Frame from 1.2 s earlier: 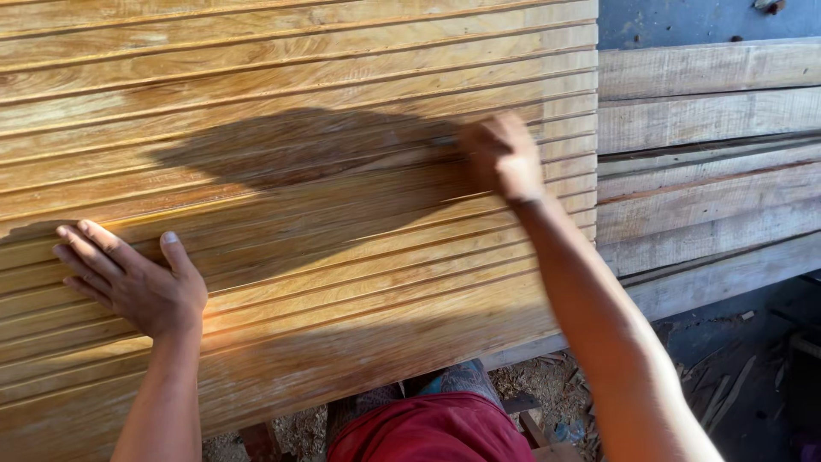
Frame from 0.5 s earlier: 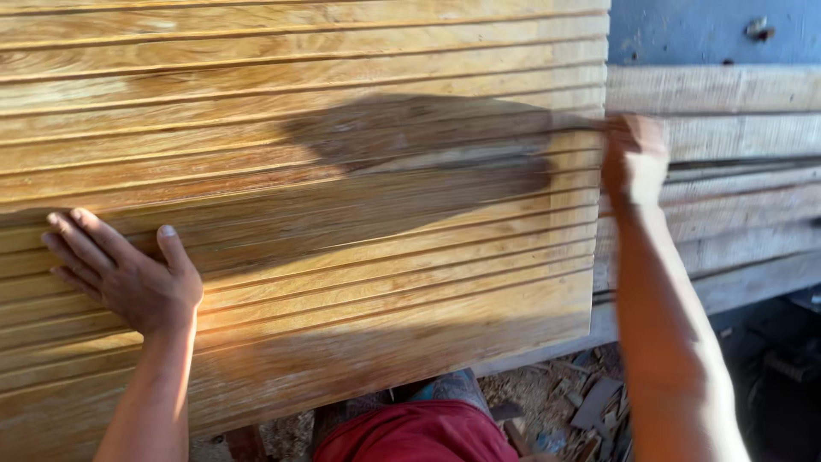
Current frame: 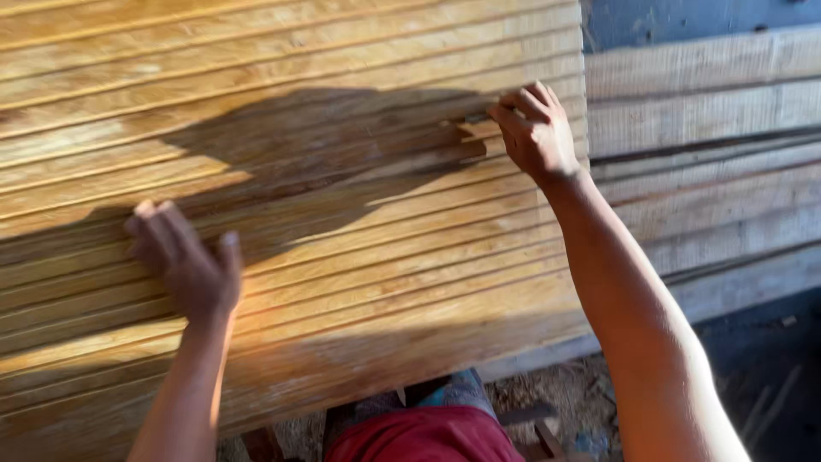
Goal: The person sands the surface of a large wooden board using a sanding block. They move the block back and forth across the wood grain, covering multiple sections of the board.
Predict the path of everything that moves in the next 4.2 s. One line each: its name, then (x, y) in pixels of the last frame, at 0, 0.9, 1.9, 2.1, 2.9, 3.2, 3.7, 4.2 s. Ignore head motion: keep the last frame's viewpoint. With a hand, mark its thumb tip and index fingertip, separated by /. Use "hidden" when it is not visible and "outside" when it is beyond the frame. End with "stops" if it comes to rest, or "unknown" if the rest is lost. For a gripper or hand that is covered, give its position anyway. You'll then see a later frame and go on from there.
small dark sanding block: (493, 117) (397, 126) (379, 134) (496, 110) (466, 84) (483, 93) (600, 234) (417, 328)
left hand: (232, 223)/(158, 196) (368, 173)/(311, 125) (370, 172)/(317, 120) (368, 171)/(315, 122) (370, 176)/(316, 128) (361, 179)/(305, 131) (319, 227)/(252, 195) outside/(283, 452)
right hand: (497, 114)/(490, 109) (430, 138)/(426, 124) (417, 156)/(409, 120) (522, 106)/(517, 108) (481, 77)/(474, 77) (507, 97)/(524, 57) (597, 214)/(598, 220) (417, 331)/(417, 313)

